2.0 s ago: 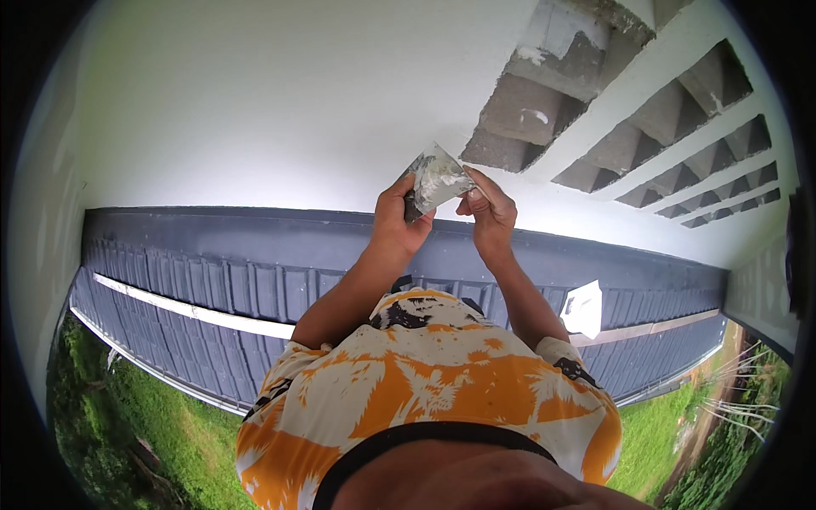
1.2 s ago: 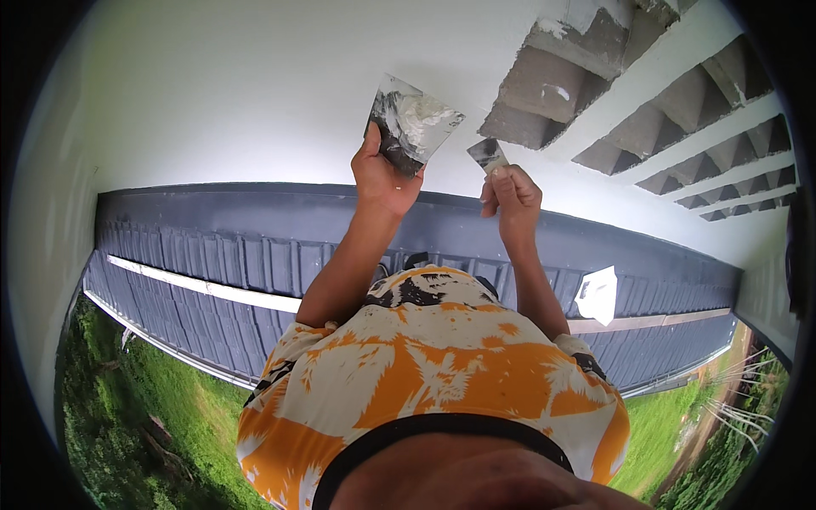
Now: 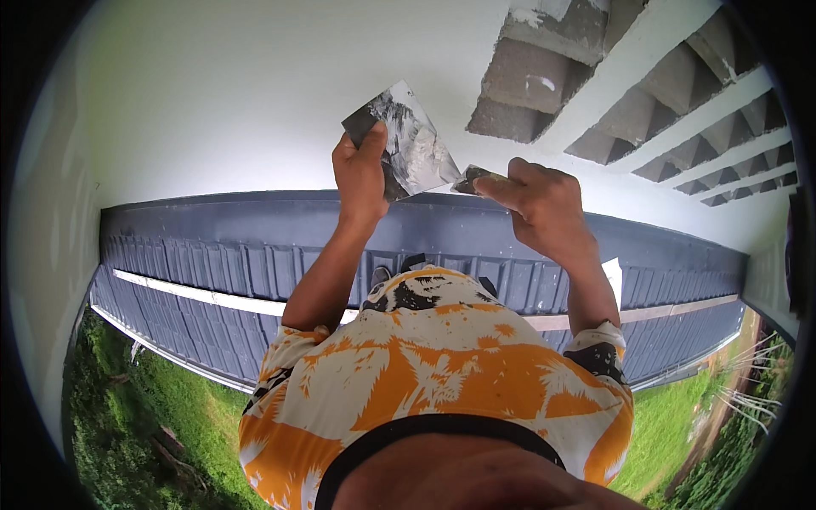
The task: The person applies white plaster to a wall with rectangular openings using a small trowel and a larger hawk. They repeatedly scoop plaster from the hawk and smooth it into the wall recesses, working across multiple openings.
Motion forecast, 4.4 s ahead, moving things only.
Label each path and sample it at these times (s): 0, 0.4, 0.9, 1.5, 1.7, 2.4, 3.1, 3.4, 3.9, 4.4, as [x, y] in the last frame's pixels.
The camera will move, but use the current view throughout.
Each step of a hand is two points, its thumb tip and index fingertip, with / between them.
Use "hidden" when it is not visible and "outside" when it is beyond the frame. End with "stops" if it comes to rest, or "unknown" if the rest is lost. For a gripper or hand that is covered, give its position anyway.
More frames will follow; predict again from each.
wide metal plaster blade (hawk): [402, 143] [378, 126] [354, 197] [333, 246] [332, 248] [325, 244] [322, 243] [325, 245] [321, 244] [327, 233]
small putty knife: [479, 182] [477, 165] outside [572, 30] [579, 23] [537, 25] [531, 27] [533, 15] [541, 10] outside
left hand: [379, 123]/[387, 121] [351, 111]/[356, 108] [336, 189]/[339, 183] [317, 240]/[321, 236] [317, 242]/[321, 238] [312, 240]/[316, 236] [309, 238]/[313, 236] [310, 240]/[315, 239] [307, 245]/[310, 236] [311, 233]/[314, 225]
right hand: [508, 194]/[480, 179] [504, 172]/[488, 154] [580, 26]/[578, 2] [579, 54]/[574, 33] [590, 50]/[586, 23] [546, 48]/[543, 31] [541, 52]/[531, 29] [551, 48]/[534, 22] [562, 39]/[547, 12] [589, 13]/outside

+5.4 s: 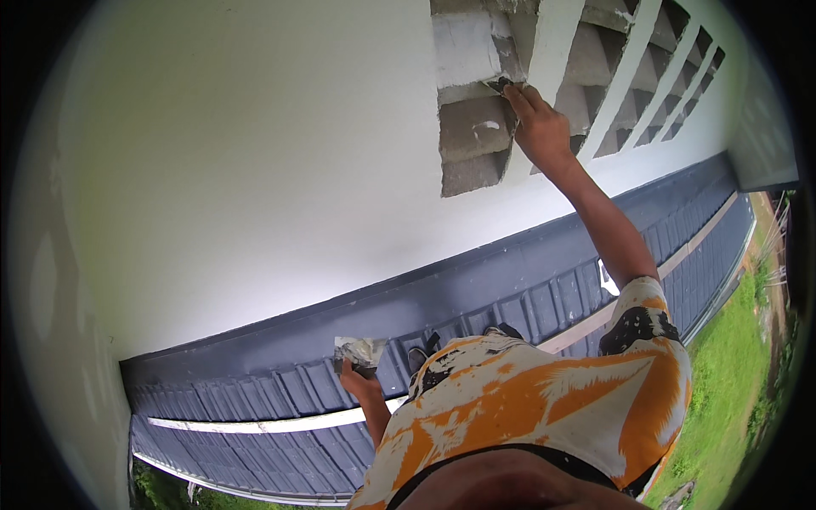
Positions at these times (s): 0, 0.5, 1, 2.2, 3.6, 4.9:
wide metal plaster blade (hawk): [358, 354] [354, 350] [350, 343] [355, 339] [353, 340] [382, 293]
small putty knife: [502, 87] [497, 71] [514, 86] [504, 35] [520, 88] [492, 25]
left hand: [345, 358]/[347, 351] [340, 352]/[342, 345] [336, 345]/[338, 338] [341, 344]/[342, 334] [336, 344]/[339, 335] [359, 291]/[365, 278]
right hand: [525, 111]/[507, 86] [514, 97]/[499, 74] [529, 114]/[519, 89] [522, 60]/[510, 40] [532, 111]/[520, 90] [505, 47]/[488, 27]

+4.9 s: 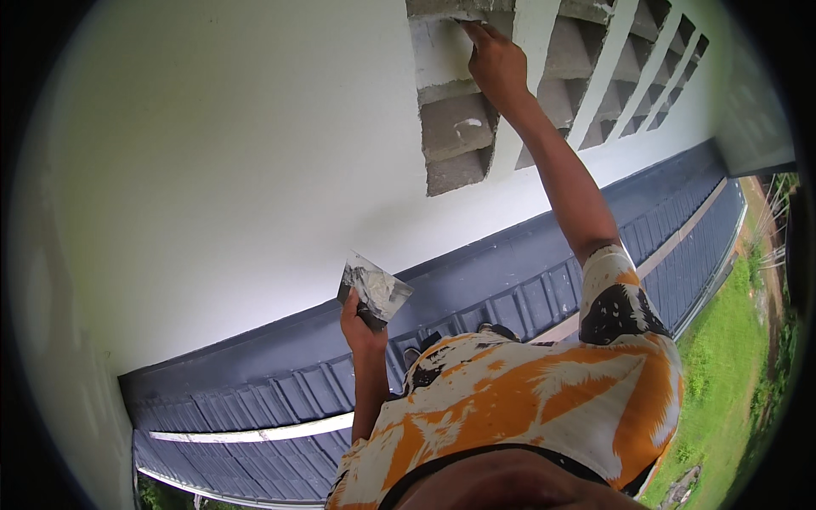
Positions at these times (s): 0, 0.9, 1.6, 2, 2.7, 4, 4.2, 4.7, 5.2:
wide metal plaster blade (hawk): [374, 291] [384, 296] [388, 298] [378, 310] [384, 307] [367, 294] [358, 273] [376, 236] [370, 224]
small putty knife: [468, 24] [458, 102] [434, 44] [437, 101] [447, 117] [439, 129] [464, 135] [441, 99] [444, 206]
left hand: [351, 290]/[357, 276] [362, 294]/[370, 280] [367, 299]/[375, 286] [360, 313]/[366, 300] [364, 308]/[372, 297] [344, 292]/[352, 280] [332, 270]/[337, 253] [345, 226]/[345, 214] [342, 211]/[346, 204]
right hand: [481, 44]/[465, 26] [475, 122]/[455, 96] [452, 72]/[436, 50] [463, 121]/[437, 102] [460, 143]/[449, 123] [456, 142]/[452, 131] [477, 152]/[467, 136] [439, 125]/[441, 102] [478, 206]/[453, 203]

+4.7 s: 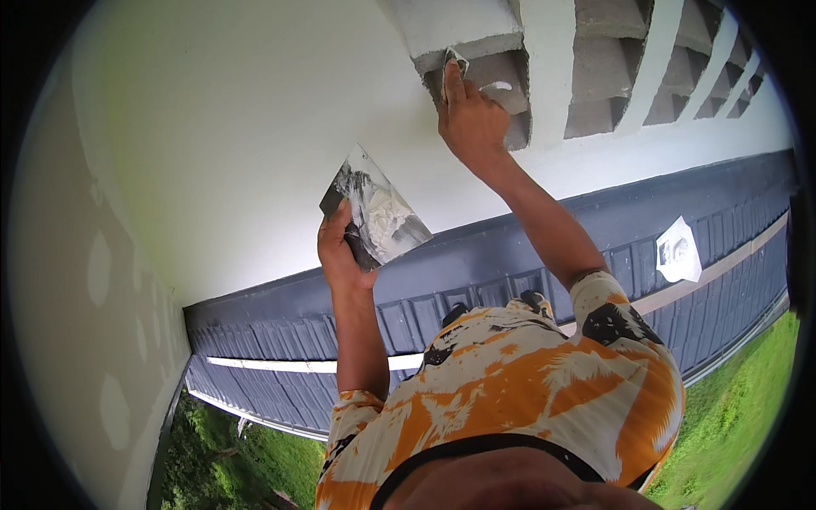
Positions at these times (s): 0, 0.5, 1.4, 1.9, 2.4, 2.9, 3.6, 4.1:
wide metal plaster blade (hawk): [375, 210] [359, 203] [343, 203] [359, 206] [331, 192] [337, 147] [335, 224] [354, 282]
small putty knife: [454, 64] [423, 191] [399, 225] [414, 178] [470, 155] [438, 147] outside outside
left hand: [341, 202]/[347, 187] [329, 192]/[338, 183] [315, 201]/[321, 198] [333, 210]/[340, 195] [297, 199]/[299, 181] [303, 134]/[306, 124] [310, 222]/[314, 213] [336, 281]/[338, 273]
right hand: [454, 92]/[453, 67] [468, 192]/[426, 191] [447, 225]/[408, 226] [449, 180]/[416, 174] [492, 162]/[475, 162] [481, 159]/[454, 147] outside outside

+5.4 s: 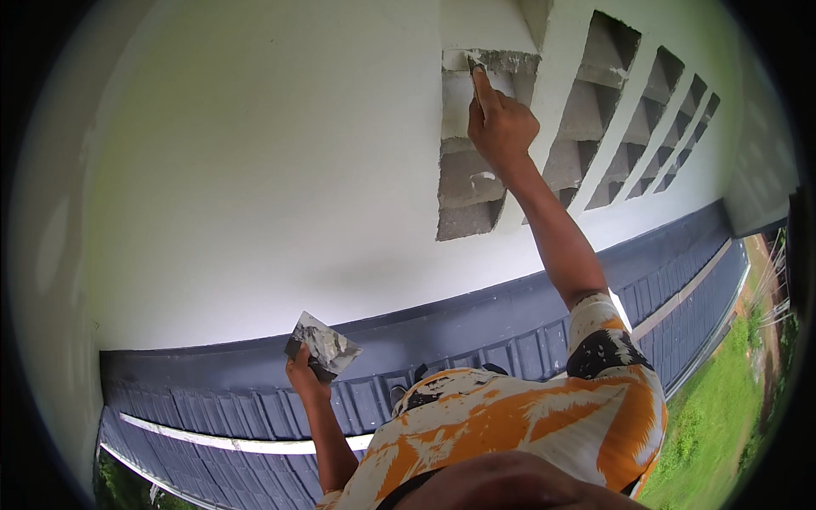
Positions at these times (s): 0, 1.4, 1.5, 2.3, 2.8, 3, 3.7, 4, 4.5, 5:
wide metal plaster blade (hawk): [321, 347] [323, 364] [320, 366] [327, 362] [322, 365] [327, 360] [331, 358] [328, 357] stops
small putty knife: [476, 66] [442, 77] [453, 80] [453, 66] [484, 94] [479, 88] [452, 72] [455, 83] [439, 62] [451, 60]
left hand: [303, 346]/[305, 338] [305, 362]/[309, 353] [305, 363]/[308, 354] [309, 359]/[312, 350] [307, 363]/[311, 354] [309, 358]/[313, 349] [312, 356]/[316, 346] [310, 355]/[313, 344] stops
right hand: [479, 99]/[477, 71] [441, 90]/[452, 72] [447, 94]/[458, 76] [441, 84]/[453, 61] [496, 102]/[492, 88] [492, 88]/[493, 78] [471, 77]/[469, 77] [471, 83]/[470, 81] [457, 59]/[461, 54] [474, 57]/[474, 56]

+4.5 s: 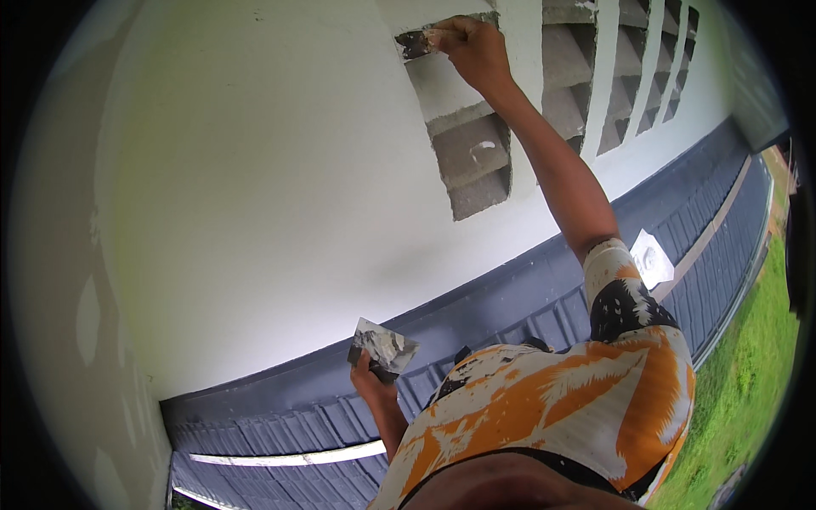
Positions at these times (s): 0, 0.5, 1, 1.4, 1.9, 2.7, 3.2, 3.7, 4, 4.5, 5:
small putty knife: [420, 43] [430, 39] [451, 39] [491, 38] [465, 86] [462, 78] [430, 35] [427, 34] [476, 53] [462, 48] [475, 48]
right hand: [436, 36]/[438, 30] [451, 30]/[451, 29] [466, 33]/[467, 31] [500, 34]/[500, 33] [474, 73]/[448, 45] [473, 64]/[457, 42] [451, 22]/[452, 25] [443, 29]/[450, 30] [491, 56]/[491, 52] [461, 64]/[470, 51] [471, 60]/[472, 50]

